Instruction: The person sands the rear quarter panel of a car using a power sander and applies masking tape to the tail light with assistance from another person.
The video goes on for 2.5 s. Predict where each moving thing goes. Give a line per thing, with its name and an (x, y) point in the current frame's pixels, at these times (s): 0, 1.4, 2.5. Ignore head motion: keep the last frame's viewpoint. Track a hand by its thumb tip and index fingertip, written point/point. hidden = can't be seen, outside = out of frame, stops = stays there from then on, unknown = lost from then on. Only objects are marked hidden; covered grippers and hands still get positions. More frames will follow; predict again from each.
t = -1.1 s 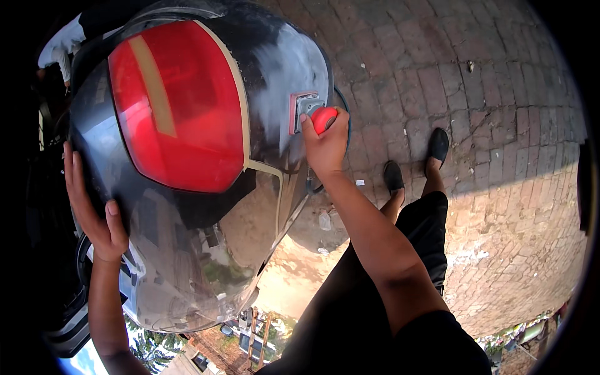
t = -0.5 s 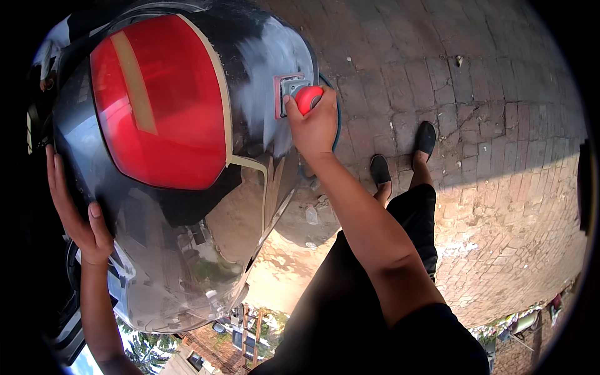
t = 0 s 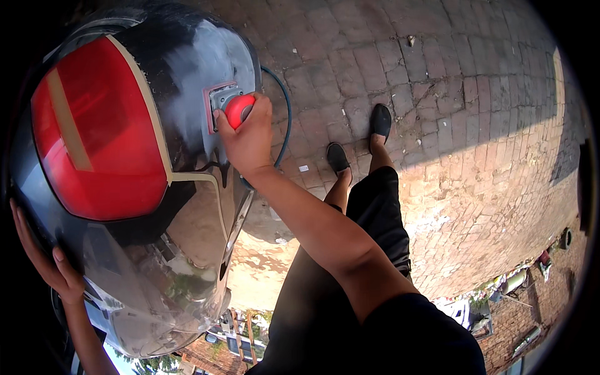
red and grey power sander: (230, 106) (245, 128) (250, 136)
right hand: (223, 111)/(255, 93) (239, 132)/(265, 114) (243, 144)/(264, 125)

